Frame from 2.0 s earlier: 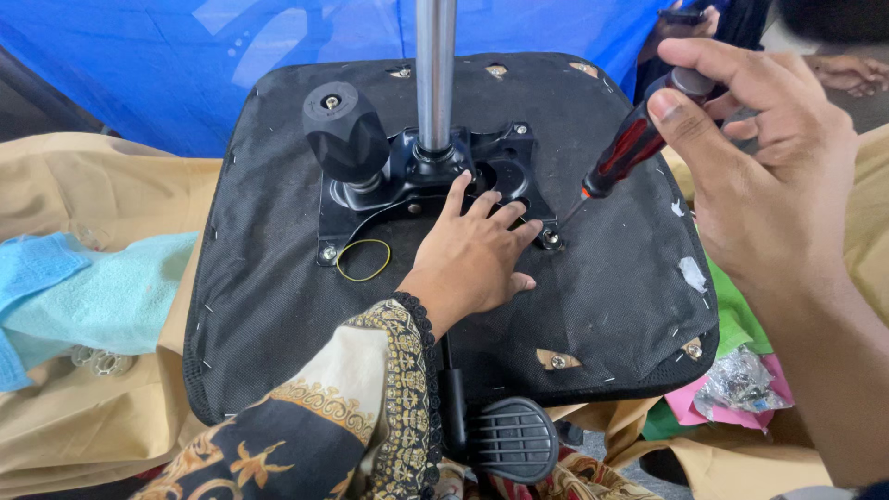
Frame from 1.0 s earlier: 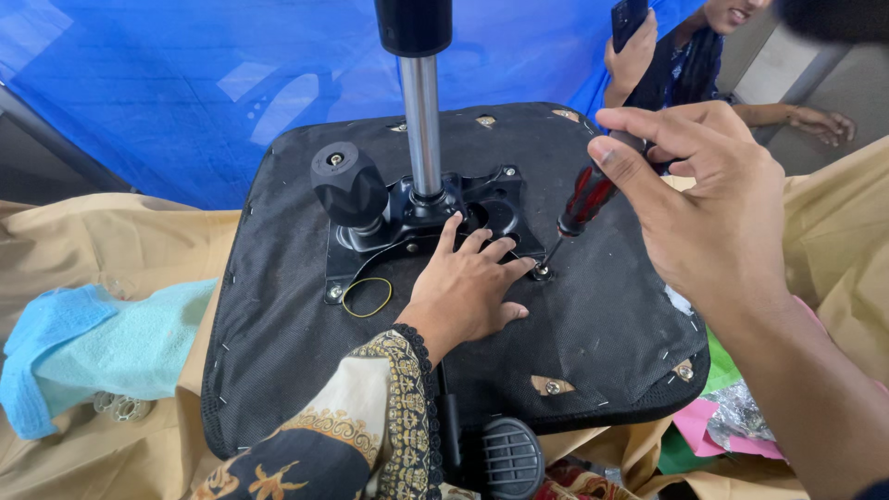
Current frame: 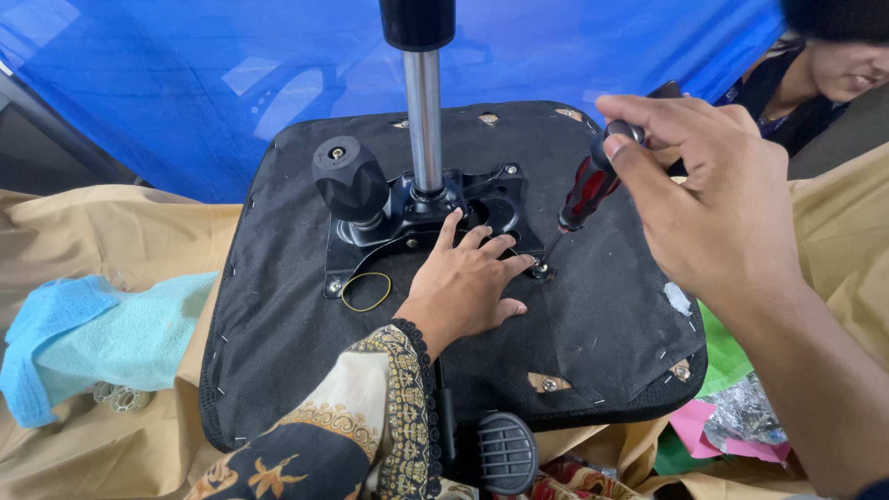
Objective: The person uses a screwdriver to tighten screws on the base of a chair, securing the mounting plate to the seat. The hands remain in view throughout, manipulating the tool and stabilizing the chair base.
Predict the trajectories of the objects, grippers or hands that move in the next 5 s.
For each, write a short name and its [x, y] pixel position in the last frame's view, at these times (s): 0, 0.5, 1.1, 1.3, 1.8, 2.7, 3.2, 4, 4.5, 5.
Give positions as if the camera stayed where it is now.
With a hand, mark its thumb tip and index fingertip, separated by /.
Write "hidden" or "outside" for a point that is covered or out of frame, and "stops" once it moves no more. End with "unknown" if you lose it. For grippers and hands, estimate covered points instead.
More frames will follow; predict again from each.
red and black screwdriver: [585, 196] [590, 198] [591, 199] [595, 202] [600, 207] [596, 200] stops
right hand: [617, 145]/[609, 102] [601, 152]/[617, 111] [607, 159]/[603, 112] [602, 161]/[609, 117] [617, 170]/[622, 127] [618, 167]/[607, 115] [616, 163]/[628, 101] [619, 166]/[605, 120] [615, 149]/[626, 102] [608, 151]/[618, 121]

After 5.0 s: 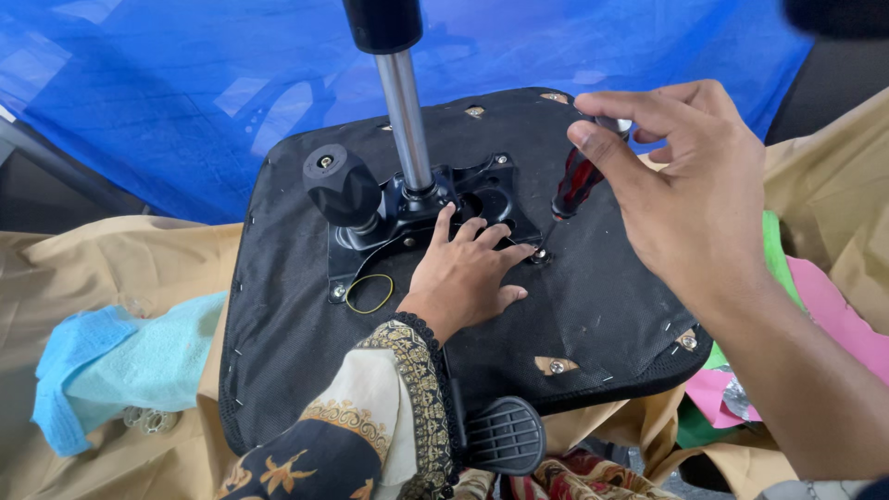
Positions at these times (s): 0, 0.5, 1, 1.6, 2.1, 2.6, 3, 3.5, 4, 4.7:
left hand: [521, 296]/[530, 247] [520, 296]/[528, 246] [519, 297]/[526, 248] [519, 298]/[526, 250] [518, 298]/[521, 244] [519, 298]/[510, 237] stops
right hand: [582, 133]/[589, 103] [586, 134]/[576, 98] [606, 133]/[596, 90] [588, 131]/[573, 98] [585, 137]/[576, 99] [566, 158]/[566, 108] [594, 144]/[567, 104] [583, 143]/[569, 108] [587, 146]/[573, 101] [589, 141]/[579, 104]

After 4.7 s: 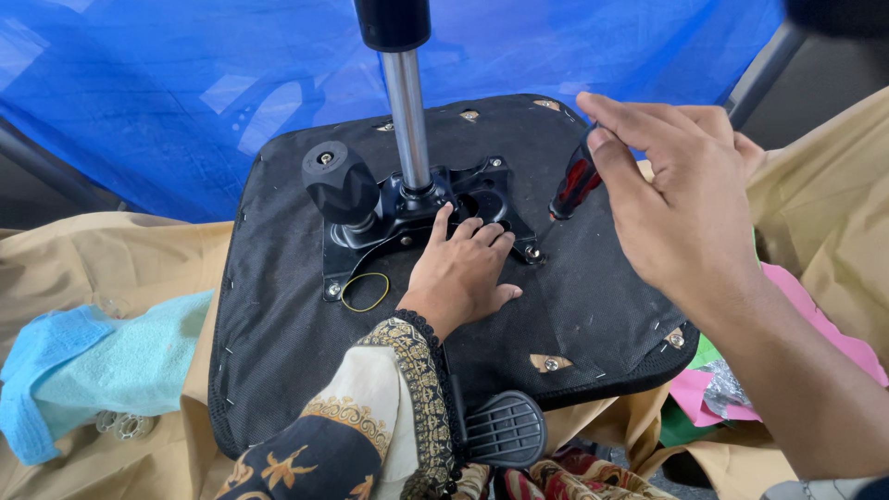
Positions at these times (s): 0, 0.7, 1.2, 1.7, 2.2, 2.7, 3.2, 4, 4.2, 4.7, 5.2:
red and black screwdriver: [575, 182] [575, 187] [580, 186] [575, 187] [587, 176] [593, 181] [600, 190] [580, 176] [576, 180] [568, 178] [576, 178]
right hand: [588, 137]/[578, 102] [583, 142]/[589, 99] [616, 151]/[598, 111] [603, 146]/[621, 90] [611, 134]/[616, 100] [615, 145]/[625, 108] [632, 154]/[631, 122] [633, 144]/[610, 113] [605, 140]/[601, 110] [607, 142]/[585, 108] [609, 141]/[599, 103]

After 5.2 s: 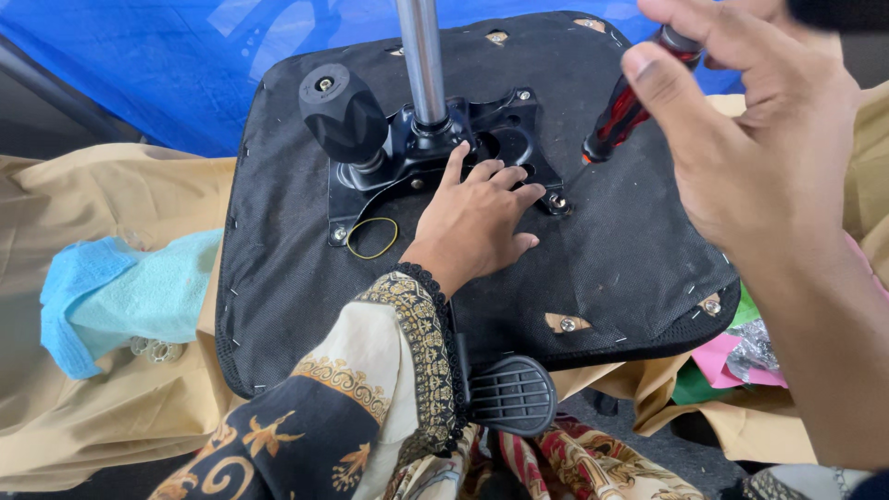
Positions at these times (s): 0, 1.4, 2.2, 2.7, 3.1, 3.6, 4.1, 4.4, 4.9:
red and black screwdriver: [618, 119] [631, 111] [623, 109] [615, 118] [619, 115] [633, 112] [641, 108] [638, 115] [648, 117]
right hand: [668, 71]/[660, 15] [676, 68]/[685, 14] [673, 64]/[678, 4] [639, 60]/[661, 18] [674, 62]/[657, 12] [667, 47]/outside [674, 65]/[672, 2] [661, 61]/outside [672, 69]/[697, 2]

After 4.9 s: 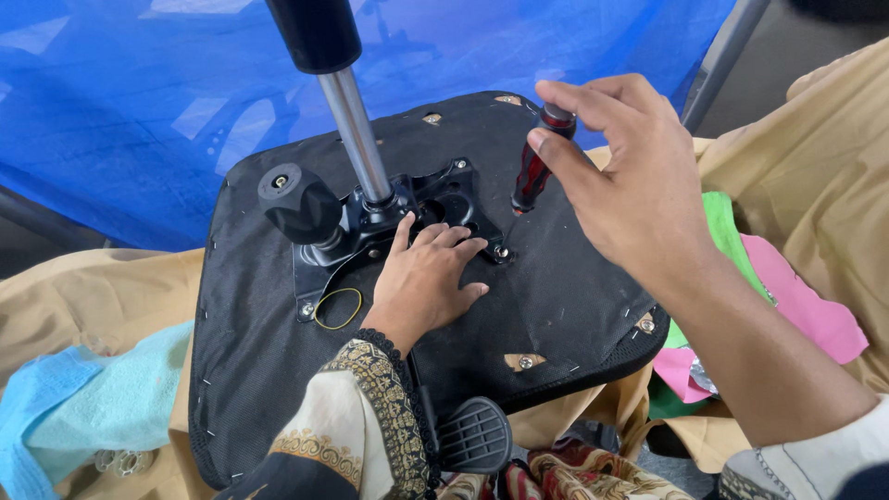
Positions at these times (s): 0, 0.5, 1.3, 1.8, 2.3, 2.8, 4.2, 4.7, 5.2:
red and black screwdriver: [533, 174] [520, 179] [516, 177] [515, 175] [518, 173] [515, 179] stops
right hand: [540, 137]/[546, 88] [510, 132]/[524, 97] [518, 131]/[521, 97] [531, 126]/[520, 88] [542, 133]/[525, 87] [519, 133]/[519, 95] [521, 135]/[516, 104] stops

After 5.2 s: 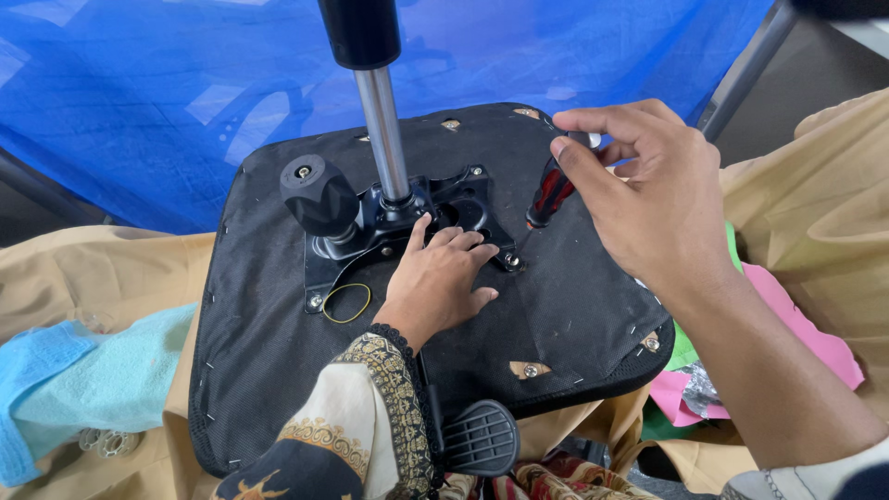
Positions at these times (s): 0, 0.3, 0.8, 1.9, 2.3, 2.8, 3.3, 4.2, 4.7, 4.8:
red and black screwdriver: [551, 192] [552, 191] [543, 191] [539, 180] [536, 182] [532, 182] [540, 183] [530, 189] stops
right hand: [561, 144]/[563, 116] [561, 143]/[564, 114] [557, 160]/[550, 107] [555, 149]/[536, 114] [539, 154]/[530, 112] [528, 153]/[528, 113] [561, 142]/[531, 109] [549, 151]/[528, 114] [536, 158]/[539, 102] [539, 156]/[536, 103]

